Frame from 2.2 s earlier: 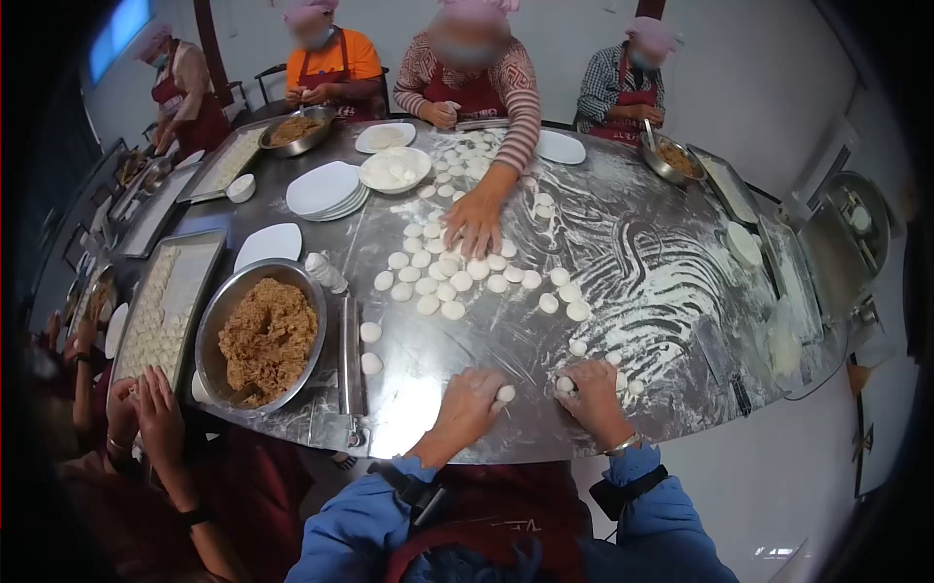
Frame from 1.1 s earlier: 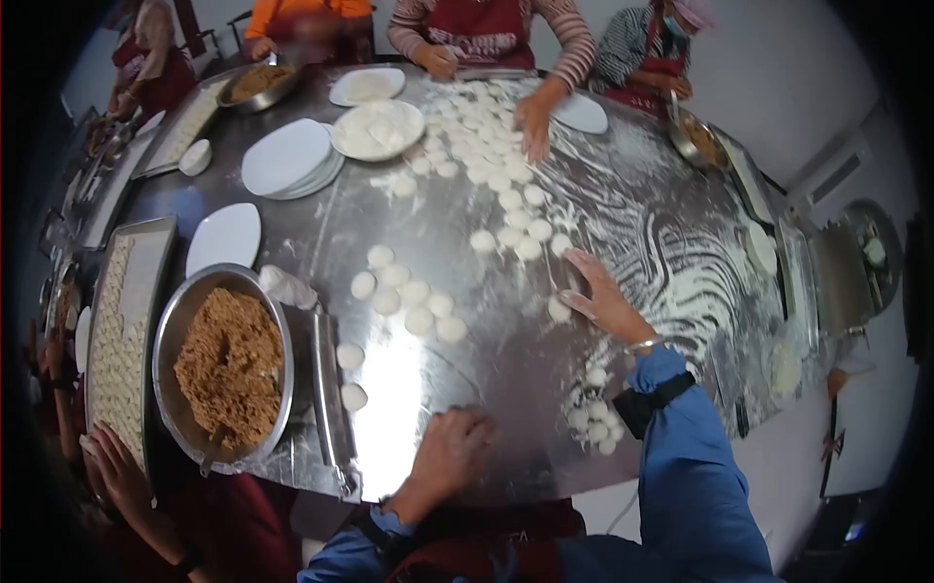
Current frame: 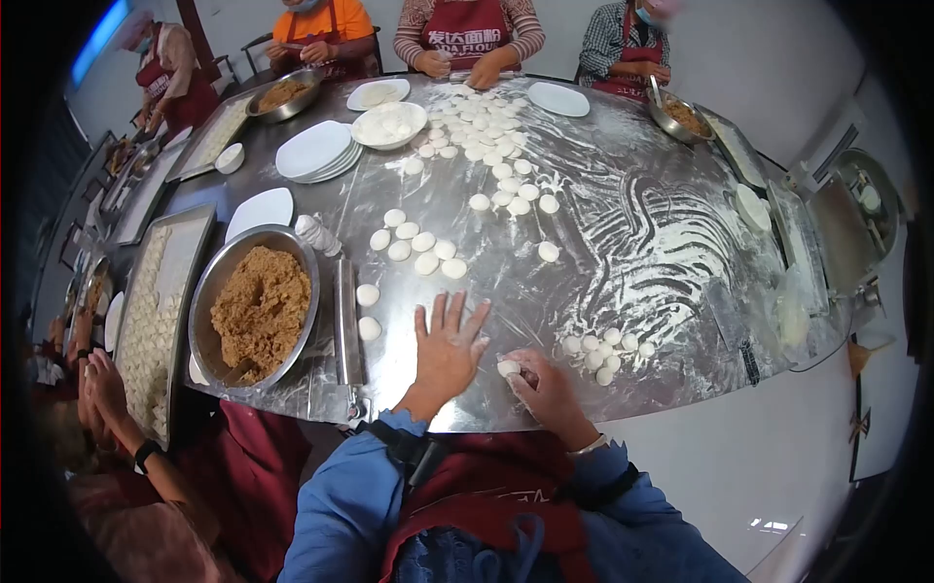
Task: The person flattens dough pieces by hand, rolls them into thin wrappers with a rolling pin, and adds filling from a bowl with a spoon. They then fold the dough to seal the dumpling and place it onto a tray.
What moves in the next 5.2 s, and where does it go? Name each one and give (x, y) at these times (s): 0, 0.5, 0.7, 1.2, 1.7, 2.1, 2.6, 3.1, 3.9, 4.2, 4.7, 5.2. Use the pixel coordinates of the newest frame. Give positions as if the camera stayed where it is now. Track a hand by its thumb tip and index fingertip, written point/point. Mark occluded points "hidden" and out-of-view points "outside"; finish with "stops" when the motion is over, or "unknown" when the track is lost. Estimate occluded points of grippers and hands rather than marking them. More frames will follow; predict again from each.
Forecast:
small white dough piece: (509, 369) (492, 390) (494, 382) (502, 381) (502, 388) (489, 387) hidden hidden hidden hidden hidden hidden
left hand: (484, 341)/(486, 304) (454, 340)/(452, 306) stops
right hand: (512, 378)/(511, 360) (503, 394)/(489, 379) (507, 390)/(499, 371) (504, 391)/(497, 373) (501, 390)/(493, 372) (488, 393)/(485, 369) (561, 359)/(567, 333) (535, 366)/(535, 347) (540, 372)/(547, 343) (588, 369)/(593, 342) (519, 382)/(524, 361) (564, 371)/(568, 346)

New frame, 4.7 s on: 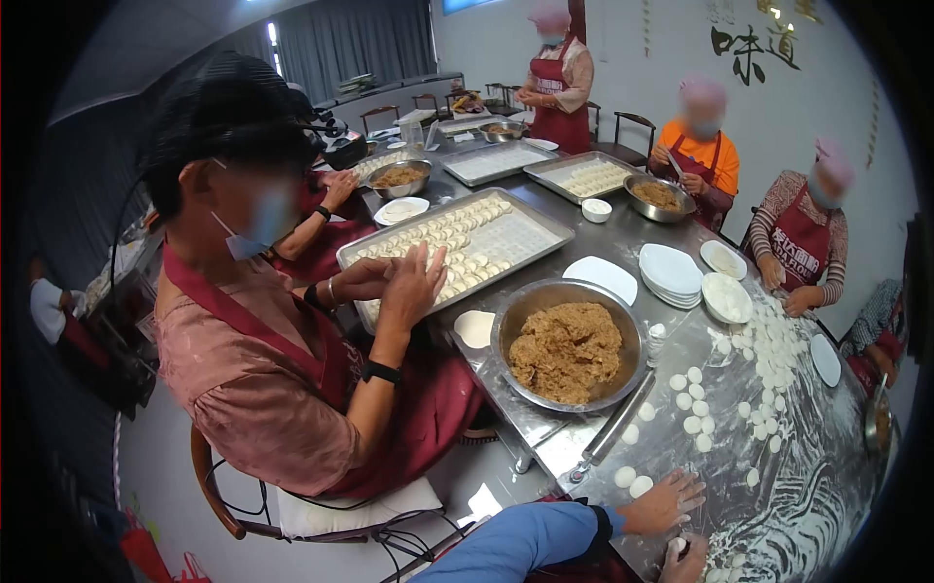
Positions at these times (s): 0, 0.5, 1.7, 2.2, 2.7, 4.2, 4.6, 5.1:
small white dough piece: hidden hidden hidden hidden hidden (701, 549) (701, 537) (700, 520)
left hand: (685, 520)/(702, 497) (728, 548)/(758, 516) (692, 528)/(709, 501) (688, 520)/(706, 501) (732, 539)/(766, 512) (714, 526)/(743, 503) (713, 563)/(741, 546) (730, 541)/(759, 520)
right hand: (677, 544)/(690, 534) (699, 559)/(716, 545) (708, 548)/(718, 541) (667, 540)/(684, 531) outside (688, 562)/(705, 549) outside/(719, 577) (706, 569)/(716, 561)

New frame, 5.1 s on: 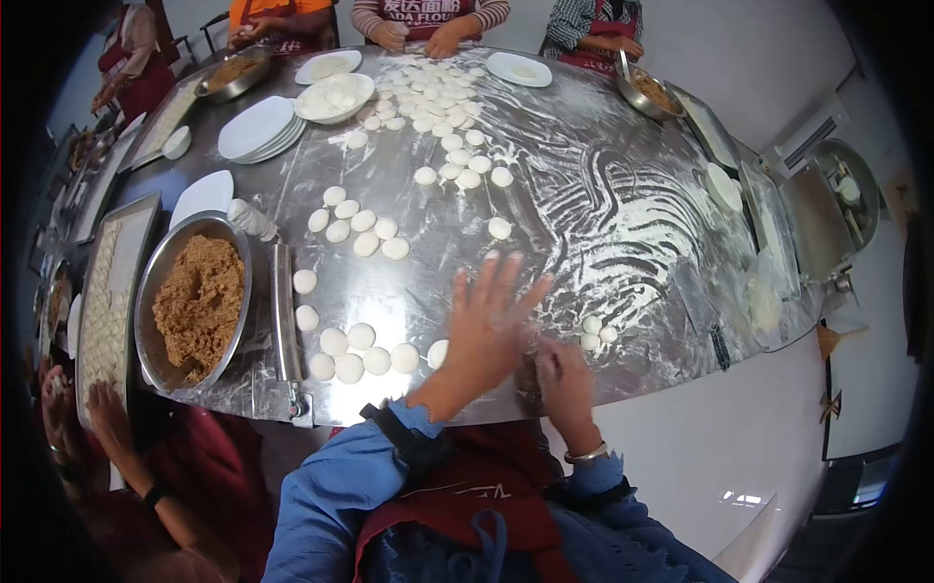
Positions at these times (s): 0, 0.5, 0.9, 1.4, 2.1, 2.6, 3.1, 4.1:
small white dough piece: (439, 354) (421, 337) stops
small white dough piece: hidden (584, 348) (517, 369) (496, 360) (465, 347) stops
small white dough piece: hidden hidden hidden hidden (617, 324) (542, 364) (547, 359) hidden
small white dough piece: hidden hidden hidden hidden hidden (614, 327) (614, 327) (539, 364)
left hand: (529, 324)/(541, 279) (520, 345)/(534, 307) (511, 324)/(521, 283) (555, 352)/(564, 314) (597, 332)/(620, 289) (536, 301)/(543, 258) (528, 309)/(535, 265) (524, 331)/(534, 294)
right hand: (538, 364)/(540, 346) (578, 357)/(587, 337) (528, 378)/(534, 358) (583, 335)/(586, 314) (623, 354)/(629, 335) (536, 390)/(539, 362) (553, 374)/(556, 342) (537, 370)/(544, 349)

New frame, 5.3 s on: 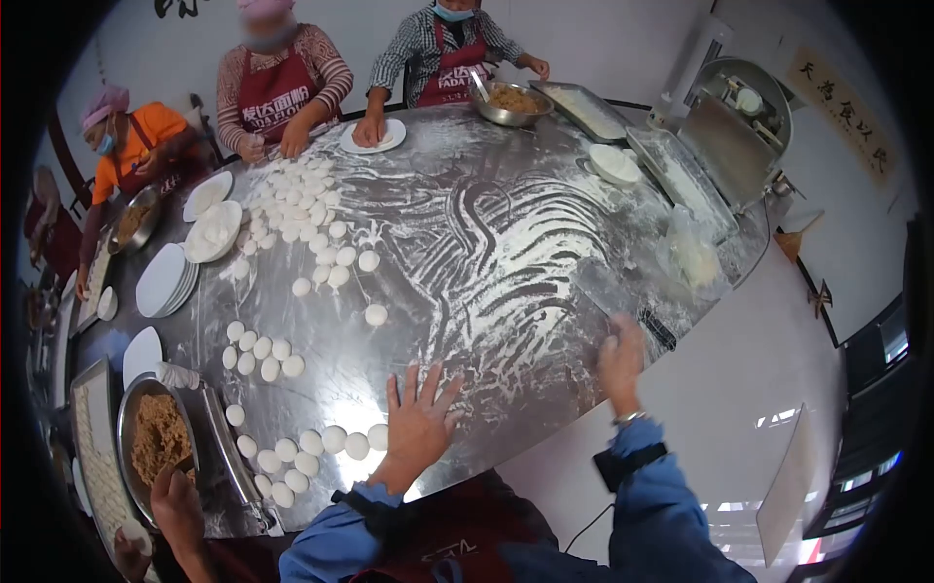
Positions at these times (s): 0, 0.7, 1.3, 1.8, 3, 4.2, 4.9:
steel rolling pin with white wrapped handle: (228, 445) (228, 445) (228, 445) (228, 445) (228, 445) (220, 427) (275, 461)
metal dough scraper with black handle: (617, 299) (648, 271) (526, 256) (478, 331) (632, 293) (609, 335) (609, 335)
left hand: (459, 416)/(462, 381) (442, 416)/(440, 388) (440, 415)/(435, 388) (413, 447)/(410, 420) (426, 435)/(416, 397) (230, 455)/(208, 423) (276, 484)/(234, 442)
right hand: (611, 344)/(615, 321) (657, 302)/(662, 300) (565, 279)/(571, 266) (519, 367)/(527, 347) (638, 330)/(644, 331) (379, 393)/(361, 367) (270, 411)/(243, 392)

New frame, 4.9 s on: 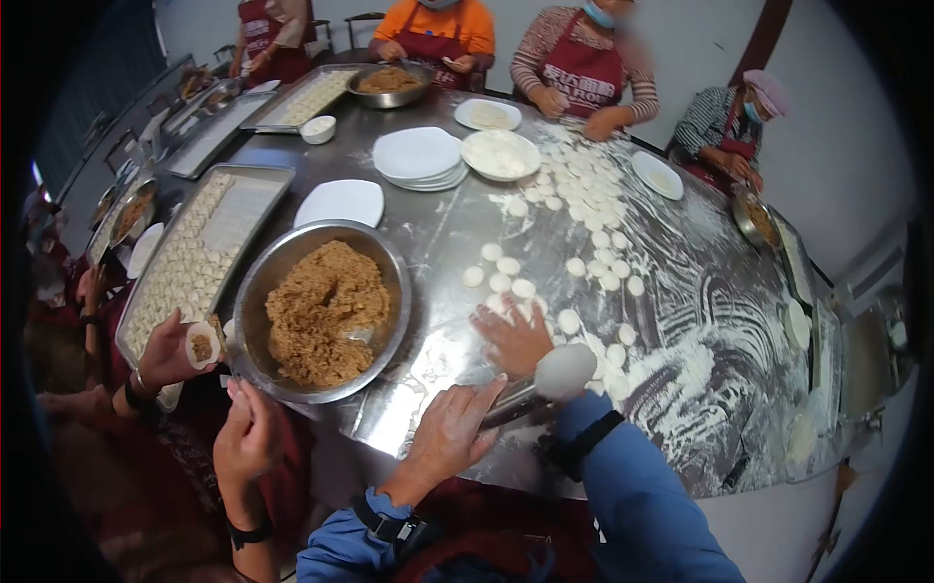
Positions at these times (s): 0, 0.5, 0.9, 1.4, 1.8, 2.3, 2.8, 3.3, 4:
steel rolling pin with white wrapped handle: (496, 407) (528, 466) (521, 464) (520, 469) (522, 473) (512, 458) (511, 440) (513, 439) (513, 447)
thin round dough wrapper: hidden hidden hidden (548, 394) (554, 449) (554, 452) (556, 452) (553, 450) (561, 447)
left hand: (491, 430)/(500, 375) (500, 480)/(539, 452) (523, 465)/(541, 441) (533, 424)/(545, 415) (556, 441)/(558, 436) (554, 438)/(551, 432) (565, 421)/(562, 420) (564, 411)/(561, 406) (558, 428)/(560, 424)
right hand: (486, 350)/(474, 317) (649, 407)/(671, 374) (611, 403)/(613, 379) (632, 437)/(613, 432) (613, 443)/(617, 440) (610, 422)/(613, 427) (610, 378)/(616, 385) (611, 371)/(617, 377) (614, 394)/(621, 400)

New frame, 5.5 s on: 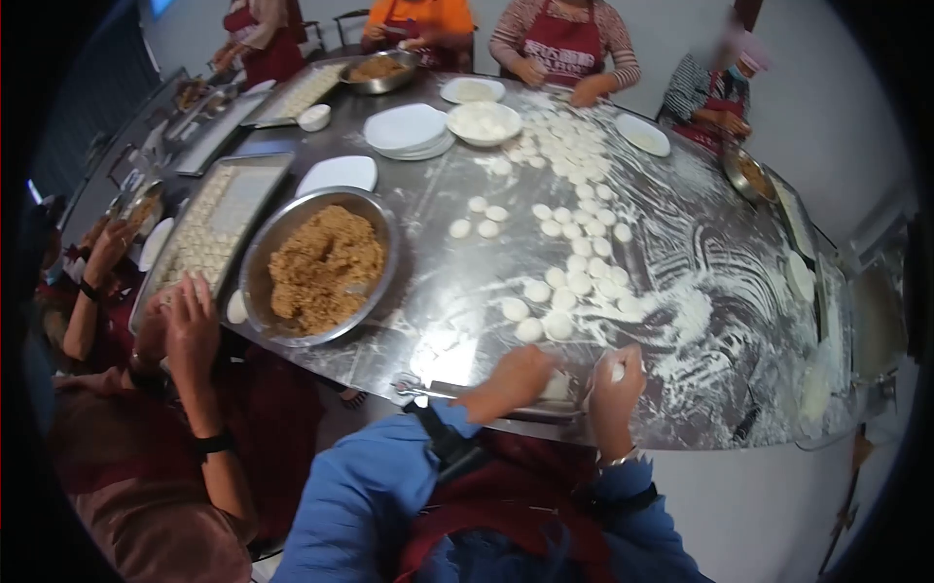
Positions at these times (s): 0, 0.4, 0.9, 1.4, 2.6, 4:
steel rolling pin with white wrapped handle: (504, 404) (504, 392) (503, 394) (501, 411) hidden (553, 399)
white square plate: (337, 175) (337, 175) (337, 175) (337, 175) (338, 178) (450, 201)
thin round dough wrapper: (553, 388) (543, 396) (551, 382) (366, 162) (347, 180) (455, 199)
left hand: (549, 374)/(550, 368) (552, 370)/(555, 367) (544, 375)/(549, 364) (340, 170)/(316, 168) (371, 186)/(366, 190) (496, 254)/(515, 230)
right hand: (605, 355)/(611, 362) (600, 332)/(607, 339) (600, 342)/(607, 346) (599, 370)/(604, 374) (589, 386)/(595, 392) (588, 356)/(596, 355)

